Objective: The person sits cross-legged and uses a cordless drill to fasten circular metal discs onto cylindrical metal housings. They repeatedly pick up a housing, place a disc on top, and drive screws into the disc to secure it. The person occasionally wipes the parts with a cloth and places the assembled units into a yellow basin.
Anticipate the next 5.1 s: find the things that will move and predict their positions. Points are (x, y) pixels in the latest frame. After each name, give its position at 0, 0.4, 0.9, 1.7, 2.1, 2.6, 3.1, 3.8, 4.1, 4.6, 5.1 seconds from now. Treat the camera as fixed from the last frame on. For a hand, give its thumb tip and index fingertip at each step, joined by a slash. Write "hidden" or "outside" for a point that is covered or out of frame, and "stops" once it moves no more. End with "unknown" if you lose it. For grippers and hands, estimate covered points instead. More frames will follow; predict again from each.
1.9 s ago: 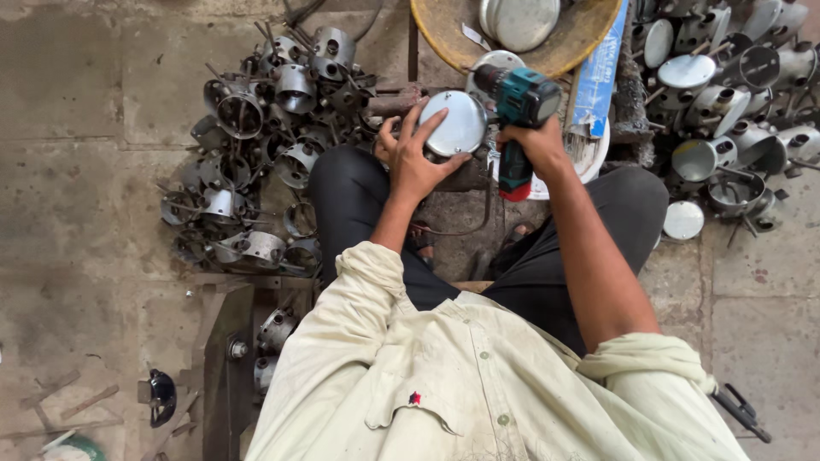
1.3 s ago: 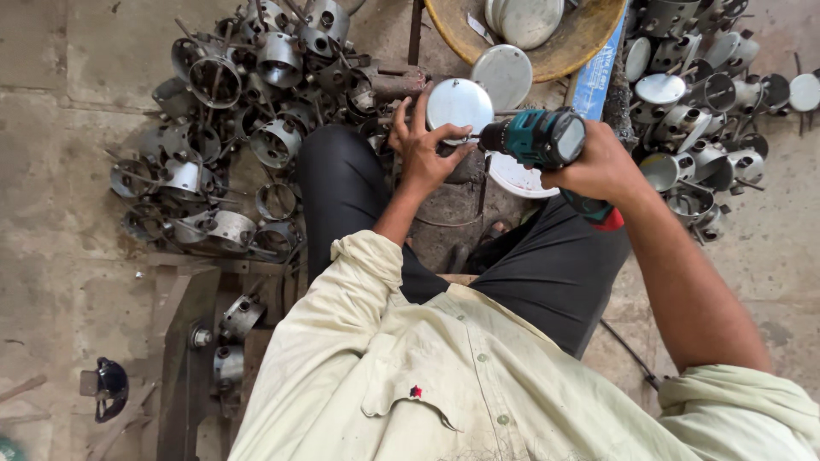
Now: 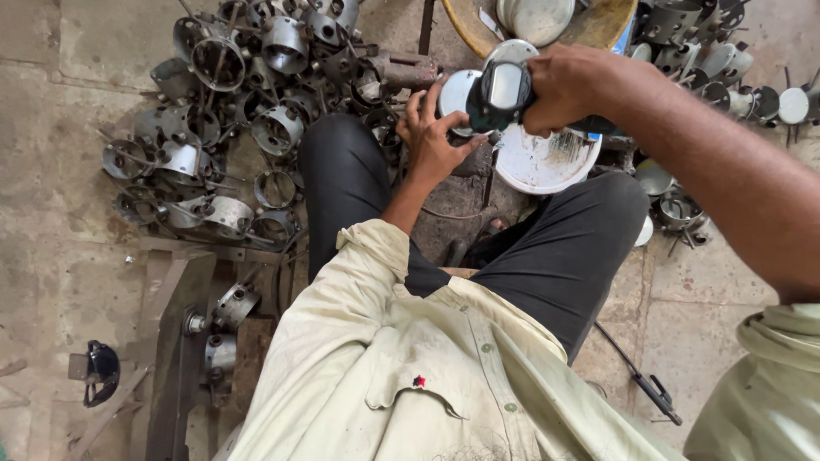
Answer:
teal cordless drill: (507, 97) (510, 101) (502, 93) (494, 103) (494, 92) (500, 99) (509, 101) (510, 105) (525, 100) (570, 95) (584, 98)
metal housing capped with a disc: (460, 104) (462, 103) (458, 102) (454, 100) (455, 100) (458, 99) (460, 98) (460, 99) (461, 103) (472, 105) (480, 103)
left hand: (483, 141)/(466, 132) (482, 141)/(467, 131) (483, 139)/(466, 129) (482, 141)/(466, 127) (481, 139)/(464, 128) (482, 139)/(467, 127) (479, 138)/(469, 127) (479, 138)/(466, 126) (480, 139)/(469, 125) (445, 77)/(436, 74) (473, 81)/(457, 69)
right hand: (549, 122)/(554, 116) (548, 123)/(538, 103) (549, 124)/(549, 118) (546, 123)/(538, 110) (546, 115)/(548, 107) (542, 118)/(526, 91) (554, 126)/(512, 87) (547, 126)/(511, 90) (562, 131)/(539, 95) (539, 127)/(545, 92) (553, 115)/(561, 90)

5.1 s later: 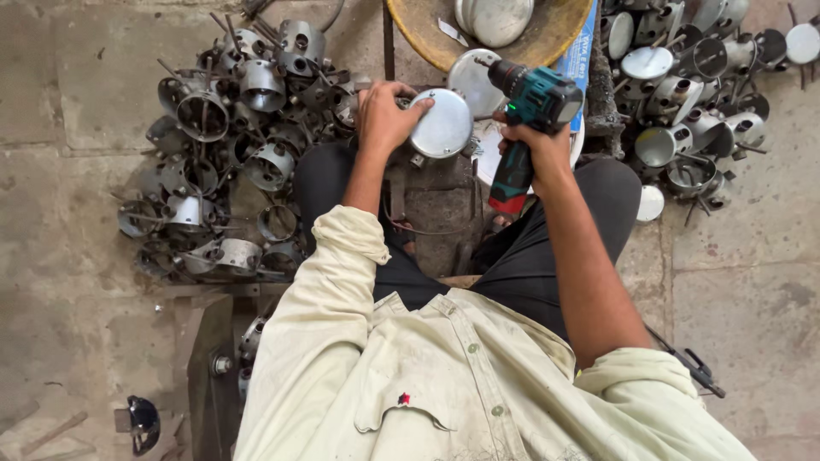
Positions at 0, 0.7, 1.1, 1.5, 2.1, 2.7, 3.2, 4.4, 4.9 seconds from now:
teal cordless drill: (536, 109) (482, 111) (478, 98) (474, 79) (437, 49) (444, 49) (447, 51) (450, 59) (450, 63)
right hand: (507, 130)/(512, 104) (476, 146)/(468, 118) (478, 133)/(465, 96) (483, 119)/(470, 85) (468, 78)/(490, 53) (473, 76)/(495, 51) (478, 70)/(498, 54) (487, 79)/(501, 74) (484, 80)/(507, 70)

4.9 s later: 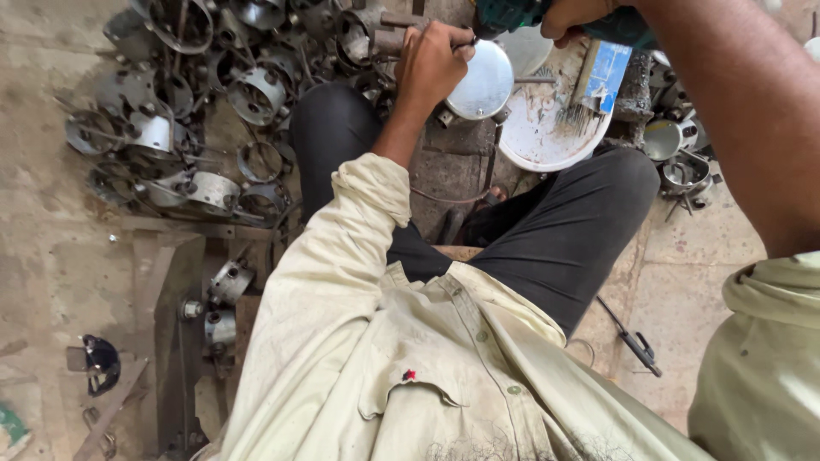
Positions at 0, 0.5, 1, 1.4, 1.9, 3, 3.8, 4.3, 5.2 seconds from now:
teal cordless drill: (525, 13) (516, 8) (518, 4) (517, 2) (578, 105) (544, 290) stops
metal housing capped with a disc: (480, 82) (475, 85) (474, 82) (473, 86) (468, 84) (515, 123) (596, 179) (668, 119) hidden
left hand: (471, 51)/(469, 34) (468, 51)/(467, 38) (465, 51)/(464, 35) (463, 52)/(461, 37) (464, 52)/(459, 37) (476, 153)/(492, 110) (575, 152)/(603, 181) (505, 124)/(517, 109) (282, 200)/(270, 194)
right hand: (556, 41)/(581, 33) (555, 35)/(576, 12) (556, 41)/(582, 11) (551, 46)/(572, 11) (623, 150)/(609, 103) (611, 249)/(654, 188) (631, 221)/(617, 194) (674, 141)/(648, 139) (577, 190)/(567, 175)

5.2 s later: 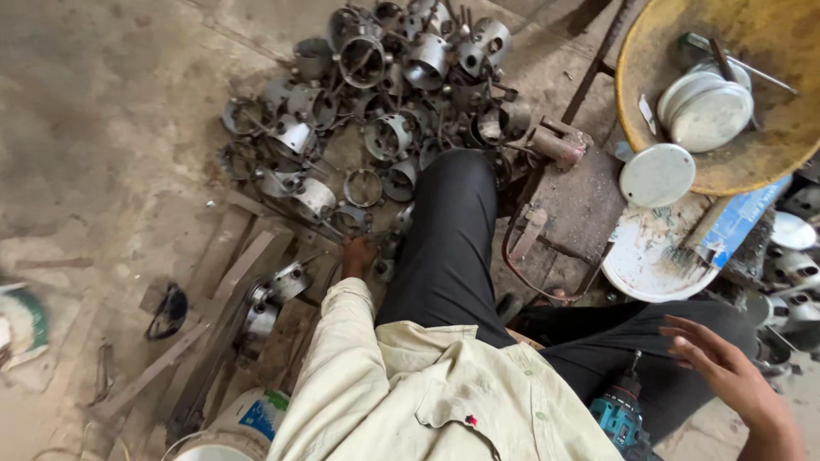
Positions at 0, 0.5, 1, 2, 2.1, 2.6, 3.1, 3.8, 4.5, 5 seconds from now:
cylindrical metal housing with rod: hidden (354, 221) (391, 220) (356, 237) (346, 206) (658, 238) (707, 259) (755, 284) stops
round metal disc with holes: (657, 175) (657, 175) (657, 175) (657, 175) (657, 175) (657, 175) (657, 175) (648, 171) (751, 153) (662, 256)
yellow striped cloth: outside outside outside outside outside outside outside outside (714, 438) outside
left hand: (383, 242)/(374, 233) (366, 229)/(363, 222) (378, 236)/(381, 220) (354, 233)/(345, 239) (345, 212)/(338, 217) (539, 182)/(546, 182) (583, 199)/(584, 181) (650, 193)/(668, 118) (770, 180)/(790, 116) (702, 245)/(730, 272)
right hand: (682, 339)/(670, 320) (663, 334)/(652, 317) (600, 303)/(590, 283) (617, 295)/(608, 273) (618, 292)/(608, 271) (652, 269)/(632, 237) (608, 252)/(621, 225) (807, 409)/(799, 388) (745, 434)/(709, 389) (721, 361)/(737, 322)

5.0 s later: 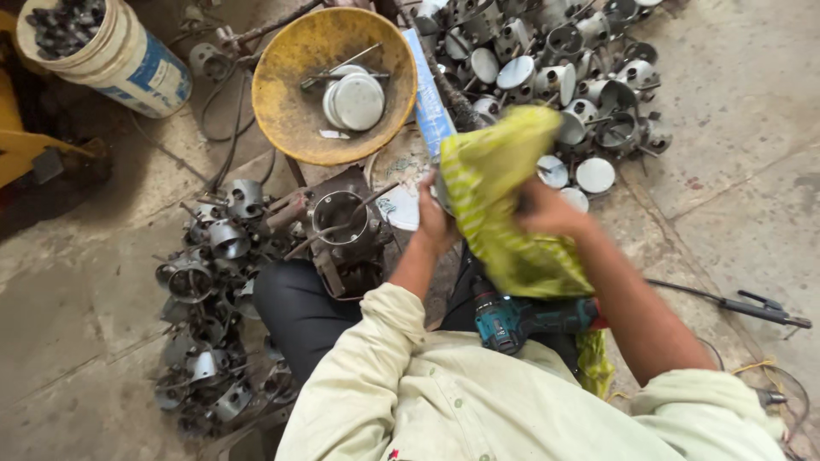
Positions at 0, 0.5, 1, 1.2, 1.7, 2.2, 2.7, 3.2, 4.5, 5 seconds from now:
teal cordless drill: (515, 320) (515, 320) (515, 320) (515, 320) (515, 320) (515, 320) (514, 318) (539, 278) (468, 287) (479, 293)
round metal disc with holes: (439, 192) (462, 196) (486, 199) (496, 201) (368, 232) (355, 220) (347, 214) stops
yellow striped cloth: (506, 199) (506, 204) (495, 179) (522, 194) (600, 237) (588, 244) stops
small screw: hidden hidden hidden hidden hidden hidden hidden (430, 230) (381, 249) (382, 249)
left hand: (427, 171)/(470, 161) (457, 178)/(488, 172) (476, 203)/(478, 179) (474, 212)/(479, 205) (345, 214)/(351, 206) (350, 199)/(348, 188) (434, 194)/(435, 187) (440, 222)/(434, 217) (369, 246)/(378, 241) (373, 244)/(382, 243)
right hand: (509, 219)/(495, 186) (479, 225)/(478, 195) (486, 221)/(479, 182) (542, 215)/(545, 196) (592, 205)/(612, 177) (466, 233)/(459, 210) (551, 355)/(503, 283) (541, 313)/(521, 273) (456, 332)/(435, 292) (457, 314)/(446, 289)

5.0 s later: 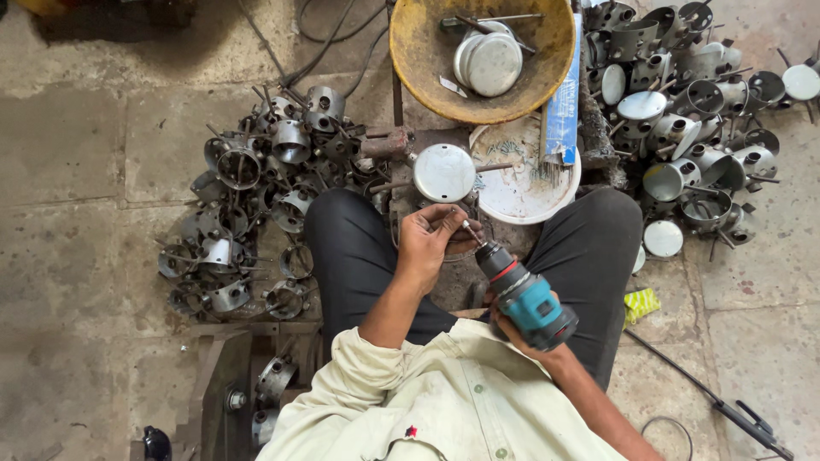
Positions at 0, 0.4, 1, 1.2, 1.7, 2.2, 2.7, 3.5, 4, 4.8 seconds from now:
teal cordless drill: (530, 305) (543, 276) (585, 269) (584, 268) (558, 252) (522, 230) (508, 215) (452, 132) (422, 106) (421, 117)
cylindrical metal housing with rod: (445, 181) (445, 181) (450, 180) (451, 182) (452, 187) (459, 196) (457, 199) (447, 185) stops
round metal disc with holes: (445, 173) (445, 173) (450, 176) (451, 177) (456, 184) (464, 194) (462, 195) (450, 178) stops
small screw: (463, 223) (486, 207) (541, 208) (541, 212) (504, 201) (469, 179) (466, 177) hidden hidden hidden
left hand: (458, 214)/(464, 216) (482, 211)/(468, 193) (454, 217)/(436, 146) (452, 218)/(435, 148) (444, 228)/(443, 152) (448, 234)/(460, 167) (447, 233)/(460, 168) (445, 214)/(437, 144) stops
right hand: (497, 316)/(495, 287) (524, 311)/(519, 273) (561, 307)/(565, 269) (561, 306)/(564, 268) (535, 291)/(539, 268) (508, 270)/(518, 242) (513, 250)/(529, 230) (500, 162)/(502, 150) (494, 145)/(499, 135) (493, 140)/(495, 133)

